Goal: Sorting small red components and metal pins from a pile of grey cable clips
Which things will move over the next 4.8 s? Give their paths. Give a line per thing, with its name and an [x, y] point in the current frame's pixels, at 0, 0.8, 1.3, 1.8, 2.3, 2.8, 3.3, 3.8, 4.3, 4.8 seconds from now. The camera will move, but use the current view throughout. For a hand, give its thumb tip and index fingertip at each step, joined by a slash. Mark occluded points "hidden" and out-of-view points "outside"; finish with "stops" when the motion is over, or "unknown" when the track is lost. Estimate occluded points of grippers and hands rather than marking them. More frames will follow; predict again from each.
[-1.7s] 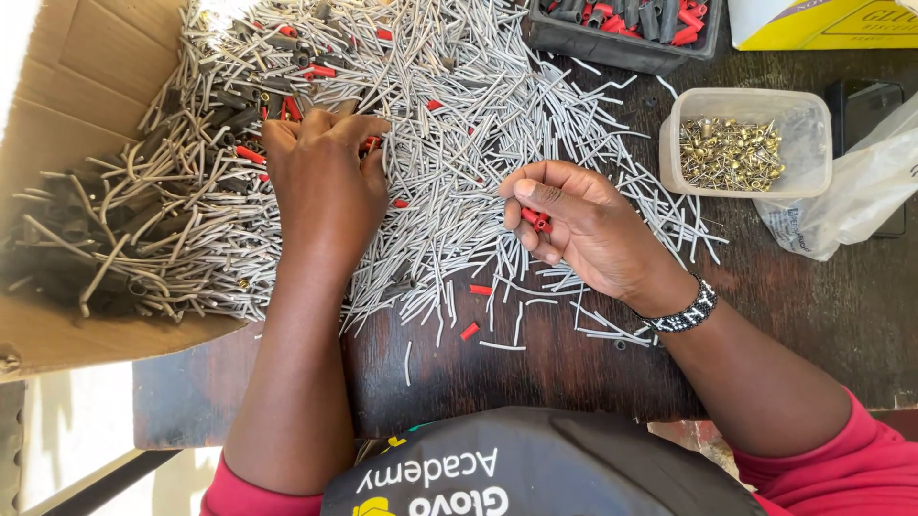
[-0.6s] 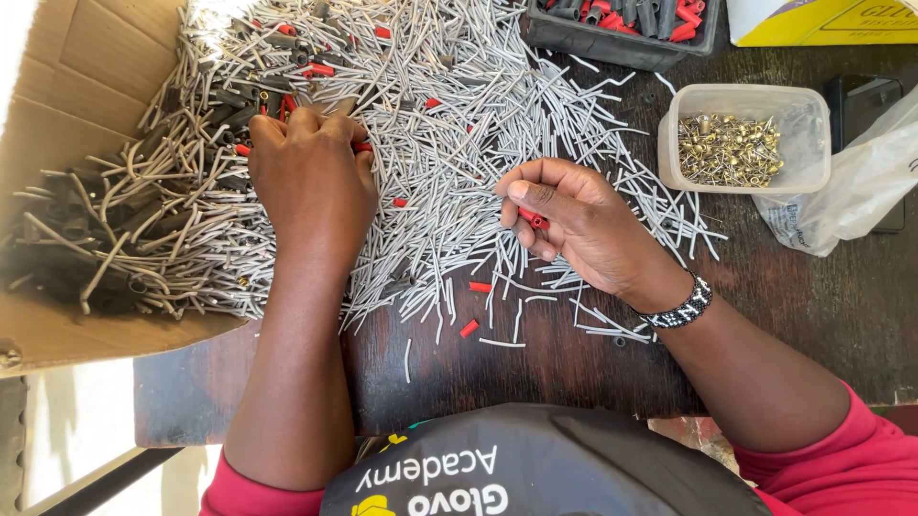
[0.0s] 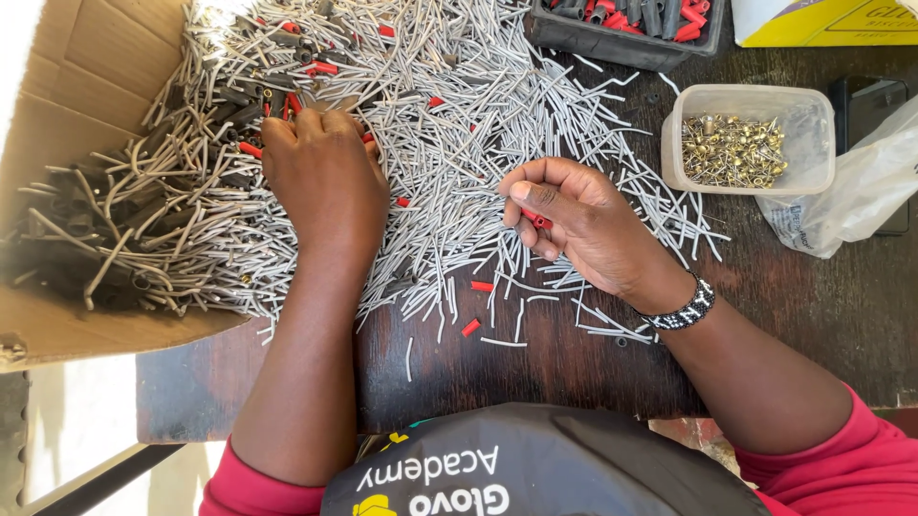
red plastic sleeve: [482, 287] [479, 284] [482, 278] [483, 289] [478, 284] [479, 284] [486, 230] hidden hidden hidden
red plastic sleeve: [367, 138] [365, 139] [369, 143] hidden hidden hidden [396, 101] [528, 178] hidden hidden
left hand: [367, 152]/[354, 145] [365, 149]/[337, 137] [371, 151]/[336, 141] [349, 137]/[349, 140] [350, 136]/[351, 138] [352, 140]/[354, 137] [386, 104]/[389, 107] [521, 178]/[522, 167] [488, 158]/[483, 139] [457, 174]/[449, 166]
right hand: [516, 187]/[502, 187] [482, 301]/[482, 293] [483, 296]/[489, 277] [483, 293]/[488, 287] [479, 288]/[486, 282] [482, 284]/[492, 285] [496, 234]/[496, 243] [546, 173]/[519, 178] [535, 176]/[514, 191] [510, 200]/[489, 210]

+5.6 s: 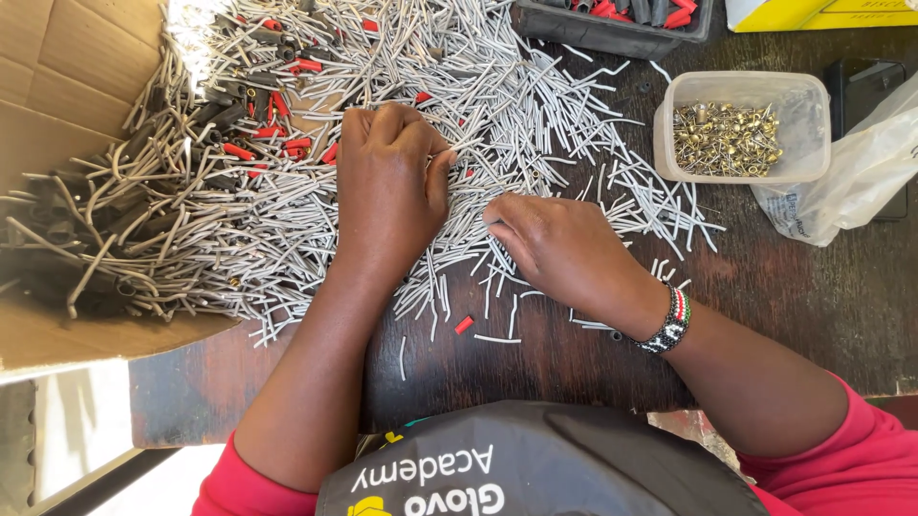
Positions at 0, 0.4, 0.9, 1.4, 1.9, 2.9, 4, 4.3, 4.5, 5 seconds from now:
bunch of small red sleeves: hidden hidden hidden hidden [525, 242] [507, 301] [516, 283] [513, 264] [511, 252] [510, 253]
left hand: [447, 154]/[437, 160] [449, 161]/[441, 160] [452, 162]/[445, 160] [454, 157]/[444, 160] [455, 156]/[446, 158] [488, 174]/[462, 169] [349, 156]/[331, 145] [355, 155]/[317, 146] [350, 155]/[327, 146] [340, 144]/[323, 139]
right hand: [493, 229]/[493, 225] [489, 246]/[491, 239] [490, 237]/[499, 234] [508, 215]/[510, 218] [497, 245]/[501, 242] [469, 315]/[467, 314] [479, 259]/[477, 281] [475, 261]/[482, 281] stops

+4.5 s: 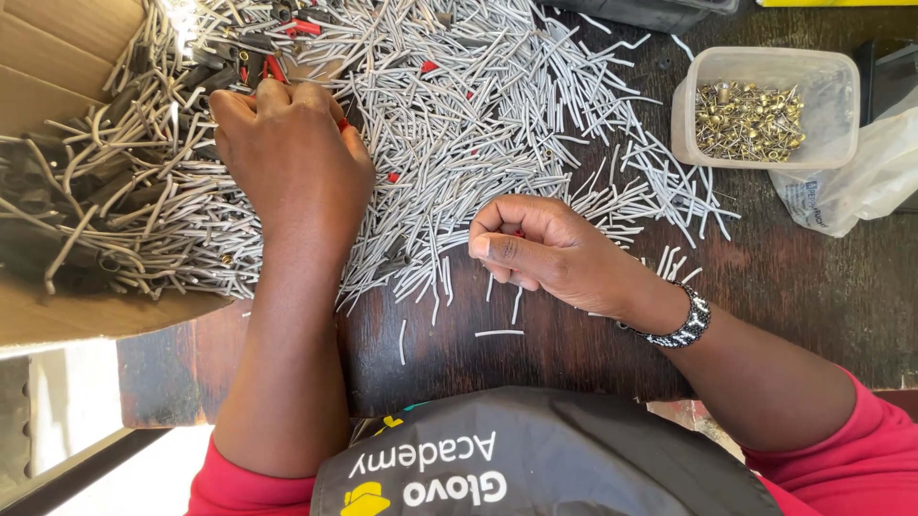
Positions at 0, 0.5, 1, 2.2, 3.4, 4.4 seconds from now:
left hand: [348, 126]/[323, 116] [337, 114]/[318, 109] [347, 134]/[339, 128] [353, 129]/[348, 125] [323, 136]/[327, 123] [330, 135]/[341, 132]

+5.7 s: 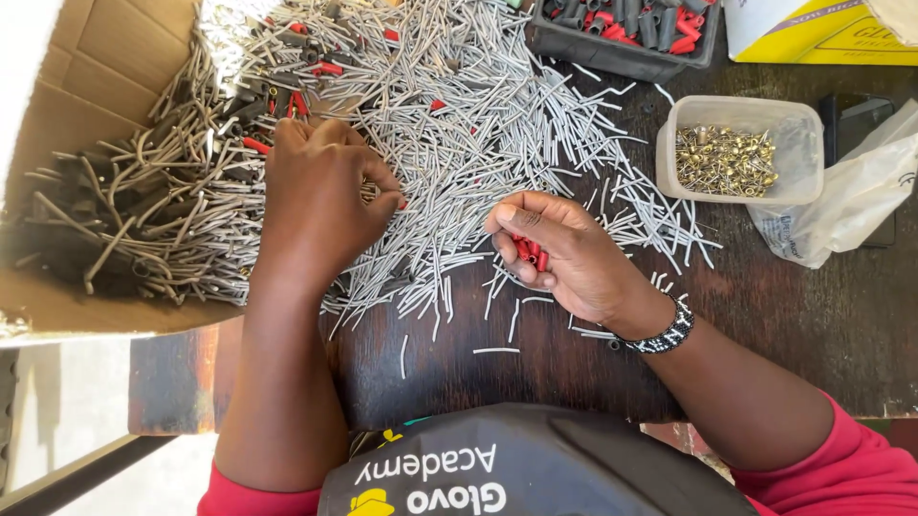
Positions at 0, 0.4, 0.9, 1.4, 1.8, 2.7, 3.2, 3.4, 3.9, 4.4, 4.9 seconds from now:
bunch of small red sleeves: [529, 252] [528, 255] [526, 256] [529, 255] [516, 251] [521, 269] [525, 282] [524, 287] [517, 293] [528, 261] [526, 254]
red plastic sleeve: [402, 204] [401, 206] [404, 204] [420, 185] hidden hidden hidden hidden hidden hidden hidden
dark grey plastic sleeve: [390, 282] [390, 282] [390, 282] [390, 282] [390, 282] [393, 277] [405, 287] [412, 292] [427, 285] [532, 247] [538, 259]
red plastic sleeve: [257, 145] [257, 145] [257, 145] [257, 145] [257, 145] [257, 145] [257, 145] [257, 145] [257, 145] [257, 145] [276, 133]
left hand: [395, 204]/[391, 200] [391, 207]/[394, 206] [396, 210]/[402, 205] [405, 185]/[405, 187] [444, 190]/[448, 185] [402, 288]/[401, 246] [404, 295]/[405, 276] [403, 303]/[408, 284] [432, 300]/[432, 275] [497, 215]/[495, 205] [275, 142]/[285, 127]
right hand: [503, 209]/[490, 224] [497, 214]/[487, 226] [496, 218]/[488, 229] [499, 215]/[489, 229] [502, 214]/[483, 237] [490, 237]/[493, 257] [491, 249]/[492, 267] [491, 254]/[492, 271] [484, 249]/[475, 271] [525, 197]/[492, 234] [510, 206]/[492, 235]

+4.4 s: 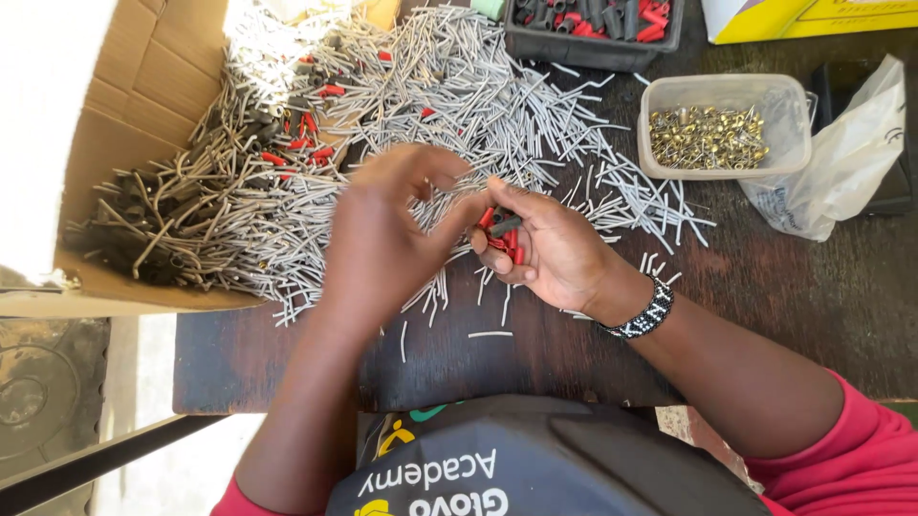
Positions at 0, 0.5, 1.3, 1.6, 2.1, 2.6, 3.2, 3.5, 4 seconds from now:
red plastic sleeve: [273, 158] [286, 145] [309, 123] [291, 132] hidden hidden hidden hidden hidden
left hand: [460, 192]/[455, 182] [289, 154]/[298, 141] [341, 123]/[317, 122] [318, 125]/[307, 131] [315, 156]/[321, 152] [333, 148]/[335, 155] [344, 152]/[345, 154] [365, 127]/[357, 132] [535, 215]/[520, 182]
right hand: [495, 179]/[468, 216] [481, 189]/[468, 216] [478, 192]/[471, 217] [476, 194]/[471, 218] [473, 195]/[468, 216] [472, 195]/[468, 219] [472, 197]/[468, 218] [474, 196]/[469, 220] [512, 186]/[510, 214]

